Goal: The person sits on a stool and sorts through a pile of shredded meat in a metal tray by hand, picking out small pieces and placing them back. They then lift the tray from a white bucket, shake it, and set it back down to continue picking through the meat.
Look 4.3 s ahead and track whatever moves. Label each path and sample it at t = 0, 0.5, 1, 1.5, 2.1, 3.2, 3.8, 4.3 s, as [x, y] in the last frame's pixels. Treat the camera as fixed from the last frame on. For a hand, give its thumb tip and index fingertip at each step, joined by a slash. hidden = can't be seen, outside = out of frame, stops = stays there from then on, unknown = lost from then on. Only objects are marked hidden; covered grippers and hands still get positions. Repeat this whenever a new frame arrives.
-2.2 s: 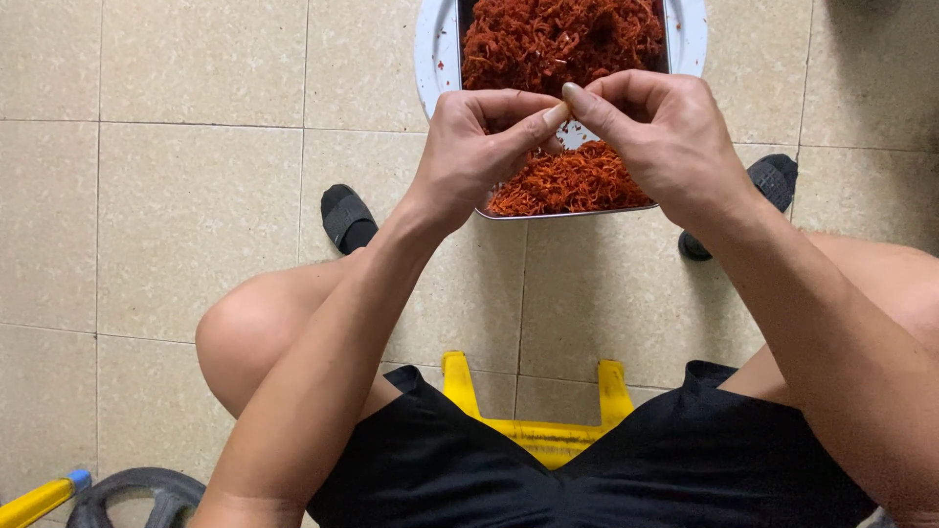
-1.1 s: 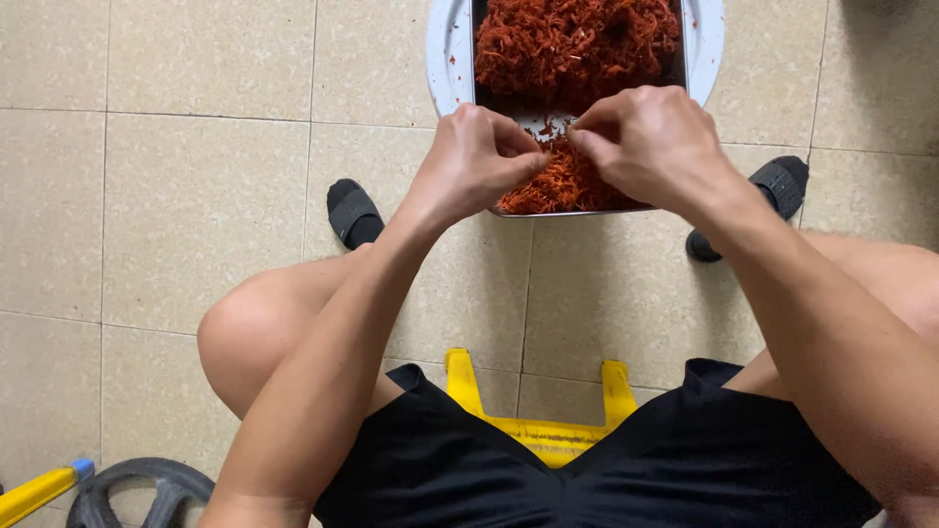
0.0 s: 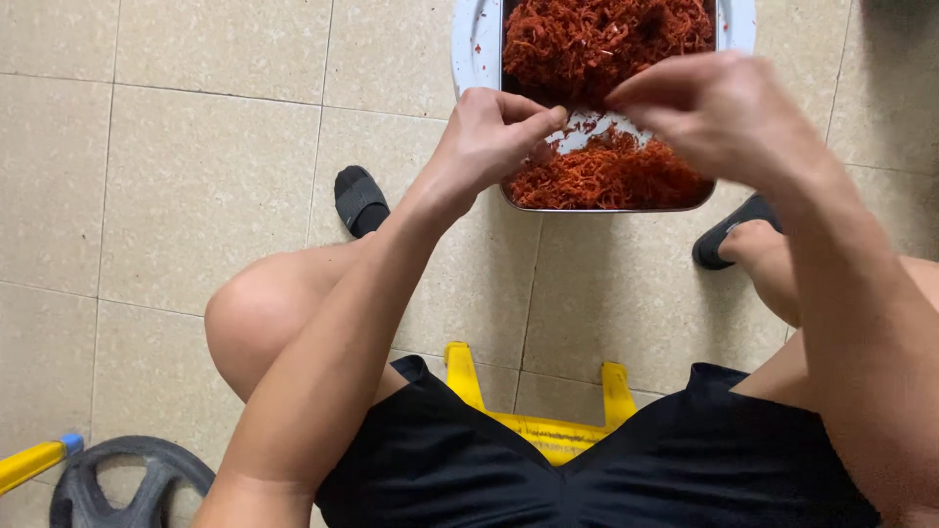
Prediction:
small clump of red shredded meat: [566, 114] [592, 120] [614, 105] [609, 99] [623, 87] [607, 106] [611, 106] [604, 120]
left hand: [560, 112]/[556, 127] [594, 116]/[590, 128] [590, 104]/[602, 91] [583, 92]/[593, 88] [607, 95]/[622, 80] [601, 118]/[608, 111] [597, 126]/[620, 94] [596, 136]/[620, 91]
right hand: [631, 135]/[608, 116] [669, 127]/[663, 110] [643, 118]/[628, 86] [654, 101]/[634, 73] [638, 86]/[628, 101] [676, 49]/[660, 71] [642, 80]/[641, 87] [646, 84]/[647, 99]

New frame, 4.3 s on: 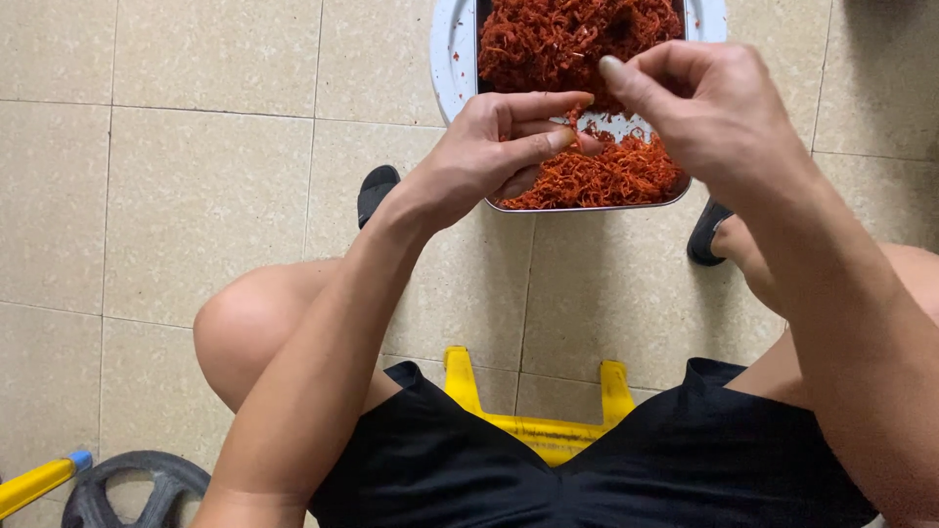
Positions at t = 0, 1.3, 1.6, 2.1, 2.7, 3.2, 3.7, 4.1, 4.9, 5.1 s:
small clump of red shredded meat: [574, 120] [575, 112] [577, 107] [567, 115] [565, 110] [563, 100] [586, 88] [593, 77] [568, 128] [561, 123]
left hand: [565, 137]/[588, 92] [563, 118]/[575, 112] [560, 122]/[573, 114] [552, 117]/[564, 113] [545, 92]/[564, 108] [542, 76]/[569, 92] [571, 96]/[585, 93] [581, 96]/[580, 94] [565, 135]/[572, 132] [560, 126]/[568, 125]
right hand: [612, 84]/[616, 99] [585, 99]/[591, 105] [596, 89]/[596, 98] [607, 99]/[615, 99] [588, 141]/[593, 118] [587, 119]/[588, 107] [608, 90]/[615, 84] [613, 72]/[609, 72] [575, 118]/[576, 136] [573, 121]/[574, 133]

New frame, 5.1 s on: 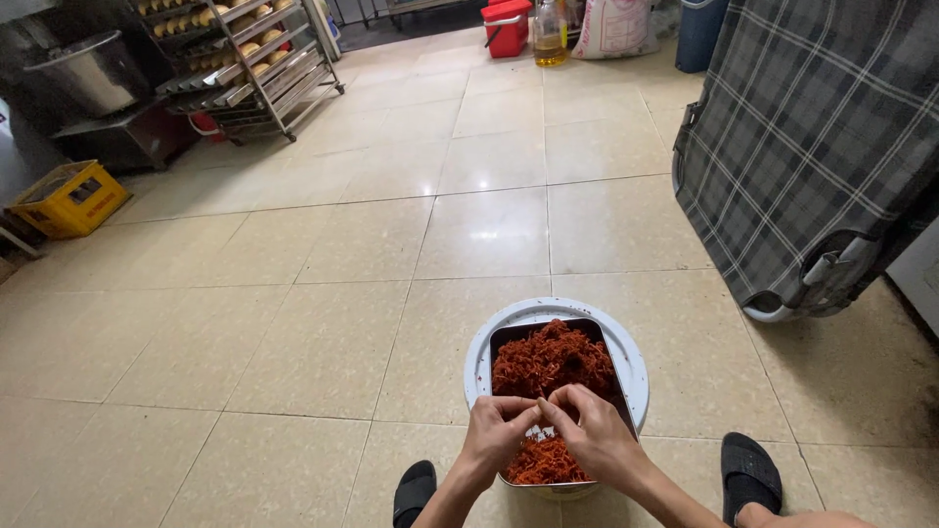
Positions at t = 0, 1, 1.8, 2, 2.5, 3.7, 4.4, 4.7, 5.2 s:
small clump of red shredded meat: [540, 406] [537, 407] [547, 388] [544, 388] [544, 389] [544, 406] [541, 418] [540, 422] [557, 393]
left hand: [540, 408]/[547, 408] [530, 411]/[536, 407] [539, 394]/[548, 386] [544, 398]/[551, 387] [533, 392]/[543, 388] [537, 407]/[542, 402] [523, 399]/[553, 409] [520, 383]/[562, 396] [542, 399]/[555, 389]
right hand: [545, 404]/[550, 413] [547, 407]/[558, 412] [554, 377]/[553, 387] [552, 388]/[554, 389] [553, 383]/[550, 394] [558, 390]/[561, 394] [558, 415]/[561, 408] [533, 439]/[537, 416] [556, 380]/[558, 383]

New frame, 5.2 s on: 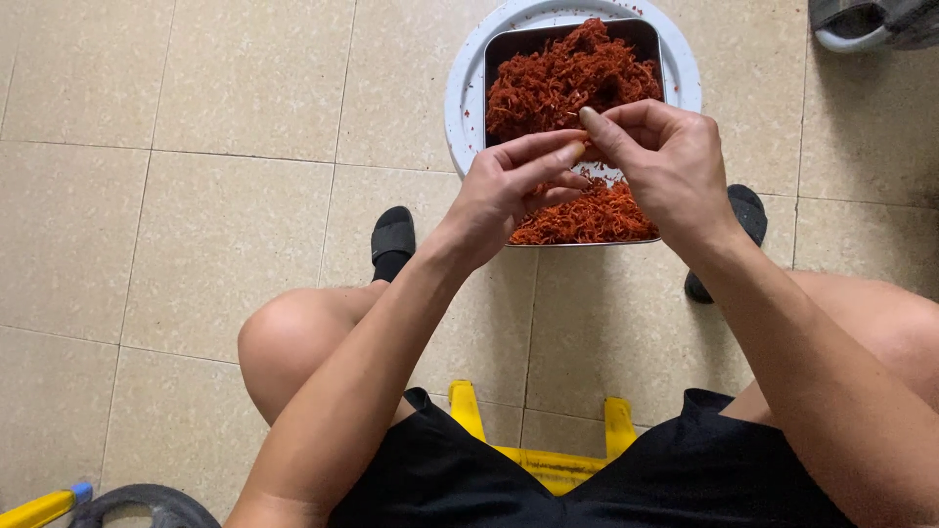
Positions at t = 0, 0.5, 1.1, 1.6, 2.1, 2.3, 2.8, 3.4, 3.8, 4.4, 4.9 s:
small clump of red shredded meat: [585, 142] [578, 132] [576, 129] [575, 136] [572, 132] [569, 141] [573, 145] [567, 141] [563, 140] [570, 141] [556, 125]
left hand: [565, 151]/[580, 136] [559, 145]/[575, 123] [564, 147]/[577, 117] [566, 151]/[583, 133] [549, 137]/[570, 127] [563, 152]/[581, 141] [563, 153]/[583, 146] [559, 151]/[580, 149] [559, 146]/[579, 140] [562, 149]/[581, 144] [539, 127]/[559, 124]
right hand: [592, 124]/[589, 128] [597, 117]/[588, 117] [583, 132]/[582, 133] [580, 131]/[584, 143] [600, 125]/[592, 122] [580, 142]/[586, 140] [578, 140]/[585, 143] [577, 141]/[583, 135] [571, 136]/[579, 143] [580, 139]/[584, 140] [589, 125]/[579, 136]

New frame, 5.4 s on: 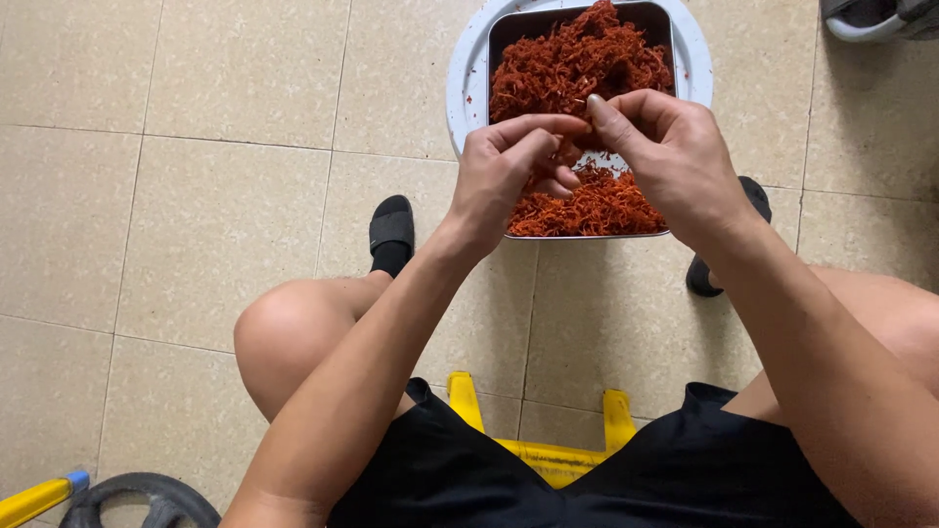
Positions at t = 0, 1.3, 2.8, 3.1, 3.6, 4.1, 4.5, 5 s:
small clump of red shredded meat: [577, 132] [575, 135] [566, 140] [563, 136] [573, 114] [577, 88] [586, 90] [575, 86]
left hand: [551, 134]/[578, 122] [570, 143]/[577, 138] [555, 139]/[559, 125] [553, 131]/[568, 121] [551, 123]/[570, 114] [572, 108]/[586, 90] [580, 110]/[593, 95] [553, 90]/[569, 81]
right hand: [601, 110]/[588, 126] [584, 130]/[589, 144] [576, 147]/[571, 142] [570, 144]/[562, 153] [601, 105]/[597, 97] [592, 89]/[586, 99] [594, 84]/[586, 107] [628, 68]/[610, 86]

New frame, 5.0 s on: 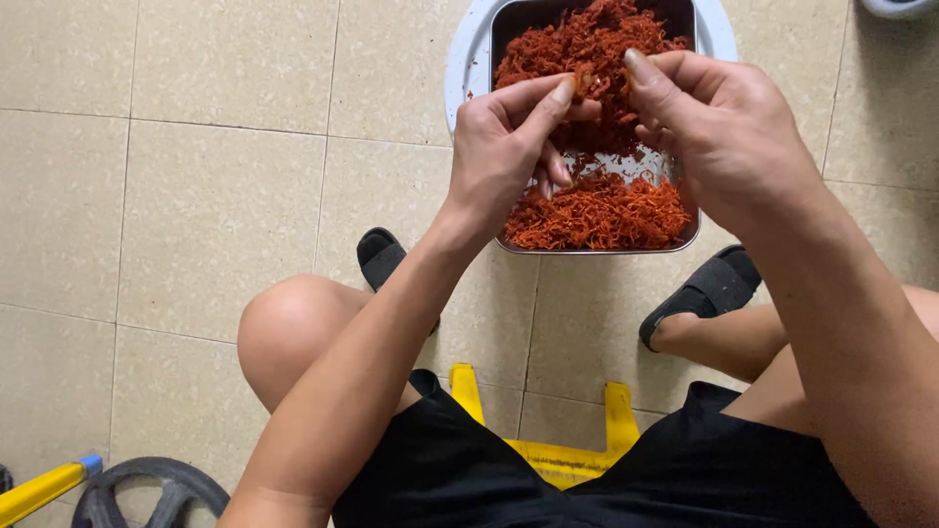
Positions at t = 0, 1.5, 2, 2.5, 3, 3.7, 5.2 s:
small clump of red shredded meat: [584, 84] [564, 93] [585, 107] [577, 103] [578, 97] [568, 99] [584, 104]
left hand: [560, 88]/[577, 75] [538, 98]/[555, 81] [571, 116]/[582, 99] [563, 116]/[578, 109] [553, 103]/[565, 96] [542, 104]/[554, 96] [559, 112]/[569, 105]
right hand: [642, 67]/[621, 84] [619, 91]/[606, 98] [595, 102]/[594, 107] [597, 104]/[585, 118] [601, 108]/[595, 93] [610, 92]/[597, 103] [601, 94]/[602, 105]

